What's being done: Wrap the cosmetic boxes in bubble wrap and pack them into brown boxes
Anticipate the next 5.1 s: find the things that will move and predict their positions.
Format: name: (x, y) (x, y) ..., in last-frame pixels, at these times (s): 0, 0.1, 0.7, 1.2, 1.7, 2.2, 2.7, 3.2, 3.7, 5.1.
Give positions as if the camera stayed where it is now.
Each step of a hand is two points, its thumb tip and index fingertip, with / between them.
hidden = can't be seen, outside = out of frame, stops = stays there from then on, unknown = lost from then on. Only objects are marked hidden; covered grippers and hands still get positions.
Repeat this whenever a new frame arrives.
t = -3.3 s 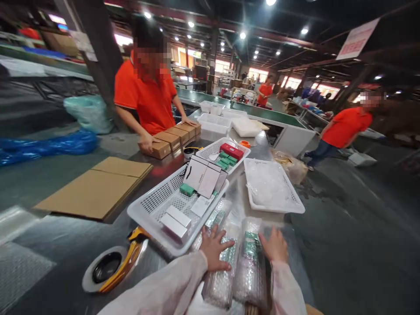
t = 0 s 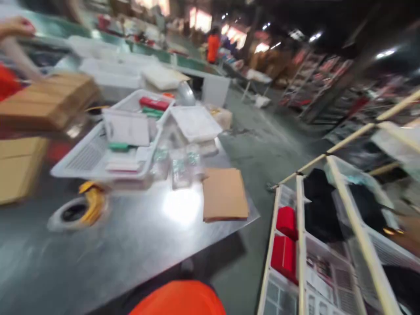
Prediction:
pink utility knife: hidden outside outside outside outside (85, 248) (110, 223) (130, 202) stops
bubble wrap sheet: outside outside outside outside outside (61, 269) (98, 261) (123, 240) (123, 240) outside
pink and white cosmetic box: (122, 167) (122, 167) (122, 167) (122, 167) (122, 167) (122, 167) (122, 167) (124, 160) (131, 241) (114, 250)

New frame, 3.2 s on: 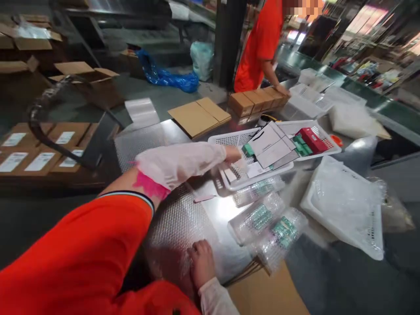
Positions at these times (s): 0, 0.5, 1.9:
bubble wrap sheet: (172, 214) (172, 214) (133, 178)
pink and white cosmetic box: (235, 170) (174, 219) (161, 217)
left hand: (239, 158)/(240, 154) (171, 235)/(175, 221) (126, 234)/(132, 227)
right hand: (190, 255)/(185, 250) (183, 265)/(179, 262) (151, 209)/(154, 210)

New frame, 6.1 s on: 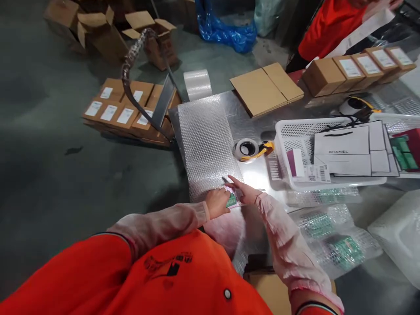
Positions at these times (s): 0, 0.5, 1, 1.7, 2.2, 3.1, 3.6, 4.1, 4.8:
bubble wrap sheet: (210, 156) (210, 156) (210, 156) (208, 153) (204, 149) (201, 138) (202, 140) (202, 138) (198, 155)
pink and white cosmetic box: (230, 193) (228, 194) hidden hidden hidden hidden (205, 170) hidden hidden
pair of small green boxes: (230, 199) (226, 195) (227, 198) (225, 204) (222, 204) (218, 173) (216, 166) (215, 160) (214, 183)
left hand: (228, 208)/(227, 196) (226, 210)/(226, 185) (221, 208)/(224, 190) (221, 210)/(219, 194) (218, 208)/(217, 189) (212, 182)/(212, 170) (204, 165)/(207, 159) (207, 161)/(206, 149) (202, 189)/(204, 174)
right hand: (236, 201)/(227, 175) (232, 204)/(226, 176) (235, 207)/(225, 178) (225, 200)/(220, 195) (224, 199)/(220, 197) (219, 182)/(212, 166) (212, 166)/(208, 159) (214, 157)/(207, 150) (210, 181)/(210, 168)

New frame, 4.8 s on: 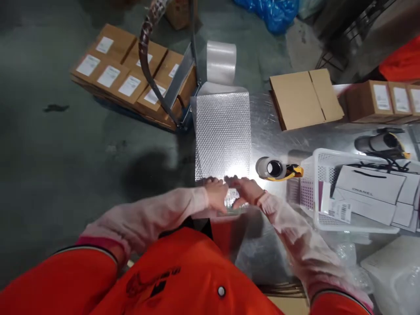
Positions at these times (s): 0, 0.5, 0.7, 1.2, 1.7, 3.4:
pink utility knife: (271, 205) (271, 205) (264, 191) (244, 149) (173, 158) (230, 135)
bubble wrap sheet: (224, 171) (224, 165) (224, 169) (223, 180) (222, 181) (231, 210)
pair of small green boxes: (232, 201) (230, 197) (229, 195) (227, 191) (227, 191) (232, 206)
left hand: (225, 214)/(225, 192) (263, 190)/(262, 188) (287, 211)/(286, 213) (245, 153)/(242, 153) (176, 156)/(177, 161) (271, 190)/(278, 181)
right hand: (232, 204)/(232, 187) (233, 184)/(233, 178) unknown

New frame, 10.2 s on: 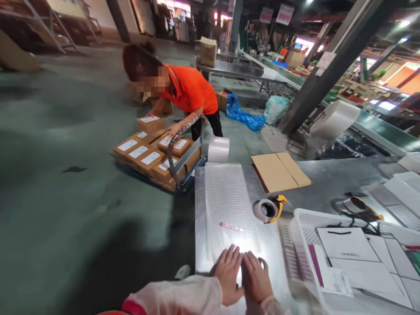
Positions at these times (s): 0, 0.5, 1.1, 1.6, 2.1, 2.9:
pink utility knife: (231, 227) (231, 227) (231, 227) outside (217, 282) outside
bubble wrap strip: (228, 214) (234, 242) (242, 282) (236, 257) (236, 257) (233, 234)
pink and white cosmetic box: (318, 264) (318, 264) (331, 266) (234, 273) (238, 272) (239, 297)

